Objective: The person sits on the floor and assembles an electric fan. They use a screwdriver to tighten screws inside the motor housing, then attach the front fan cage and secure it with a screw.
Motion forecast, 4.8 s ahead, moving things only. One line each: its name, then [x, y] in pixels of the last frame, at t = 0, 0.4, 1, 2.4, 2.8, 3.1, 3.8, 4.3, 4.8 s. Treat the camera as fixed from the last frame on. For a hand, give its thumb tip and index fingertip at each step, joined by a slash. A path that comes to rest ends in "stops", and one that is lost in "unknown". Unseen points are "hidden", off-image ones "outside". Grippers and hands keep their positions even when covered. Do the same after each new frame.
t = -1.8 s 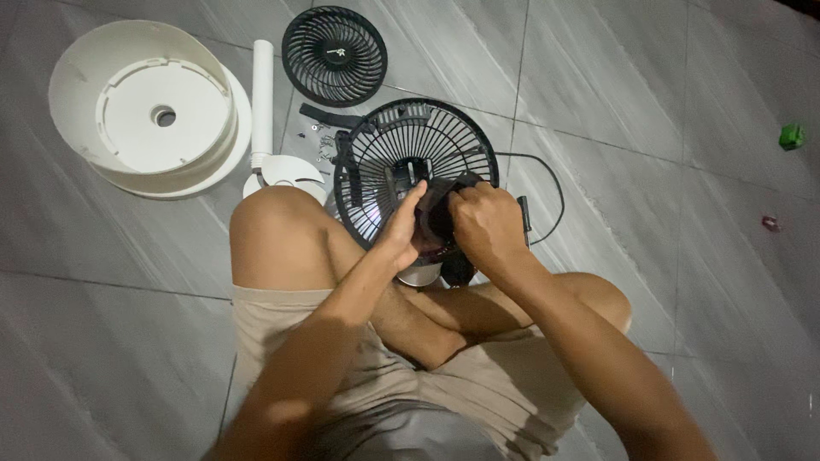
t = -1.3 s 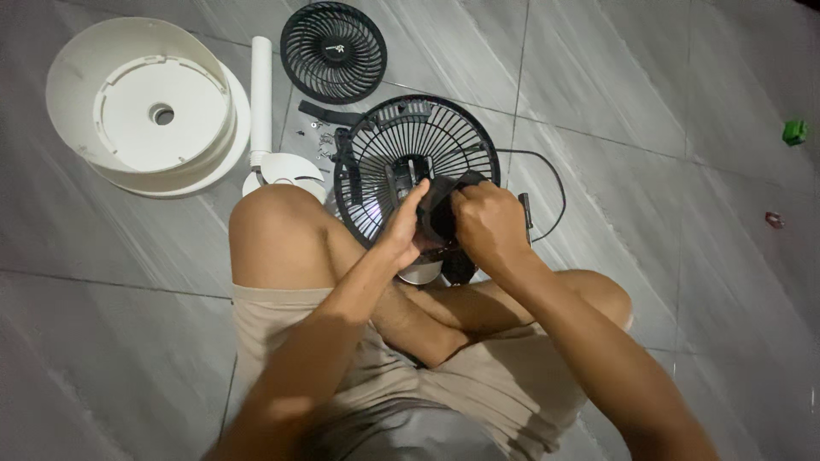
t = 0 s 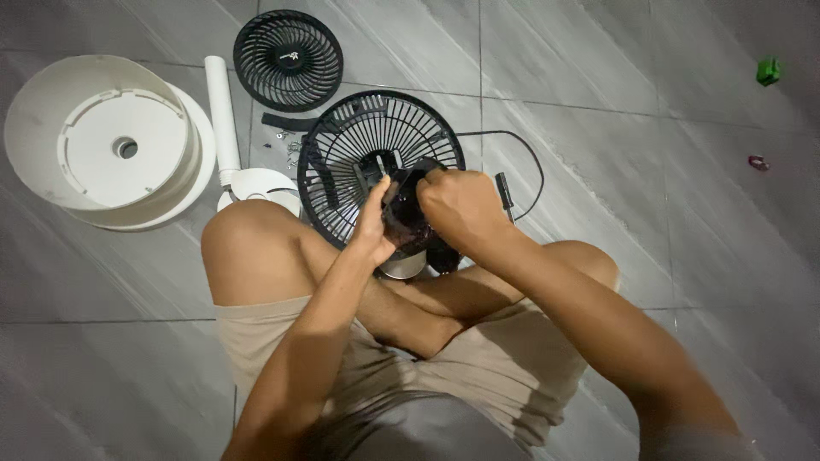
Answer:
right hand: [435, 200]/[436, 199] [432, 198]/[434, 197] [432, 197]/[433, 195] [431, 199]/[433, 197] [434, 203]/[434, 199] [431, 201]/[433, 199] [434, 202]/[437, 199] [425, 204]/[431, 201] [505, 170]/[509, 192]

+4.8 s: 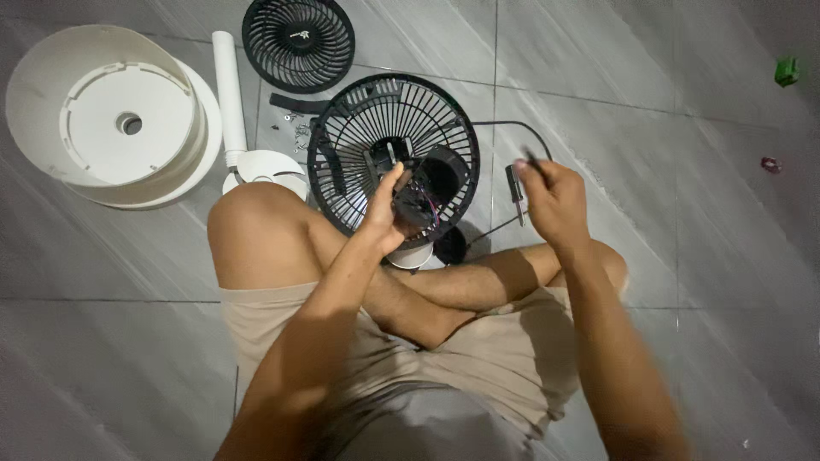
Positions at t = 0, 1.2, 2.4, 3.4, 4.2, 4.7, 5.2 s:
black-handled screwdriver: [515, 191] [515, 177] [442, 183] [431, 188] [421, 181] stops
slim black tweezers: [536, 166] [492, 197] stops
right hand: [519, 163]/[522, 186] [509, 179]/[516, 177] [432, 187]/[438, 169] [422, 192]/[428, 172] [418, 195]/[418, 167] [422, 201]/[413, 174] [423, 203]/[415, 173]

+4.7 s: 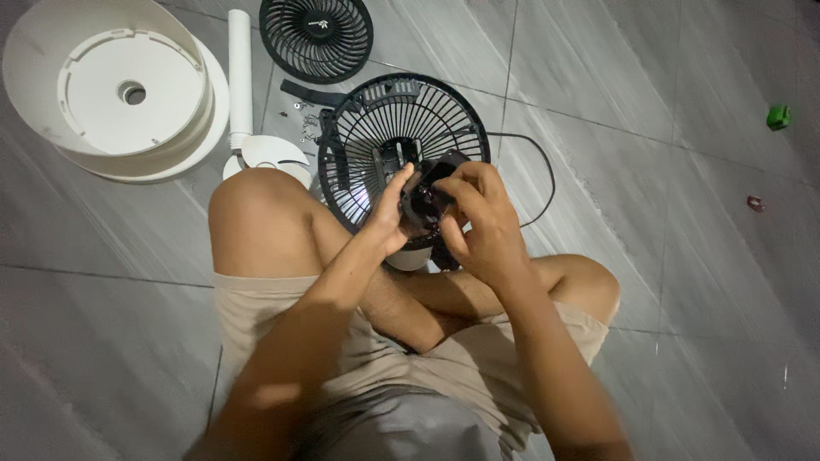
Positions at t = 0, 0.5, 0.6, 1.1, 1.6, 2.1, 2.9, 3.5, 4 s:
black-handled screwdriver: [445, 193] [446, 195] [446, 196] [447, 192] [447, 197] [447, 192] [523, 218] hidden hidden
slim black tweezers: [493, 209] [493, 209] [493, 209] [493, 209] [493, 209] [493, 209] [493, 209] [491, 207] [510, 213]
right hand: [444, 210]/[441, 183] [445, 212]/[442, 182] [448, 218]/[439, 187] [442, 205]/[444, 182] [453, 219]/[448, 196] [448, 203]/[445, 180] [533, 191]/[532, 176] [497, 204]/[501, 203] [503, 219]/[506, 205]

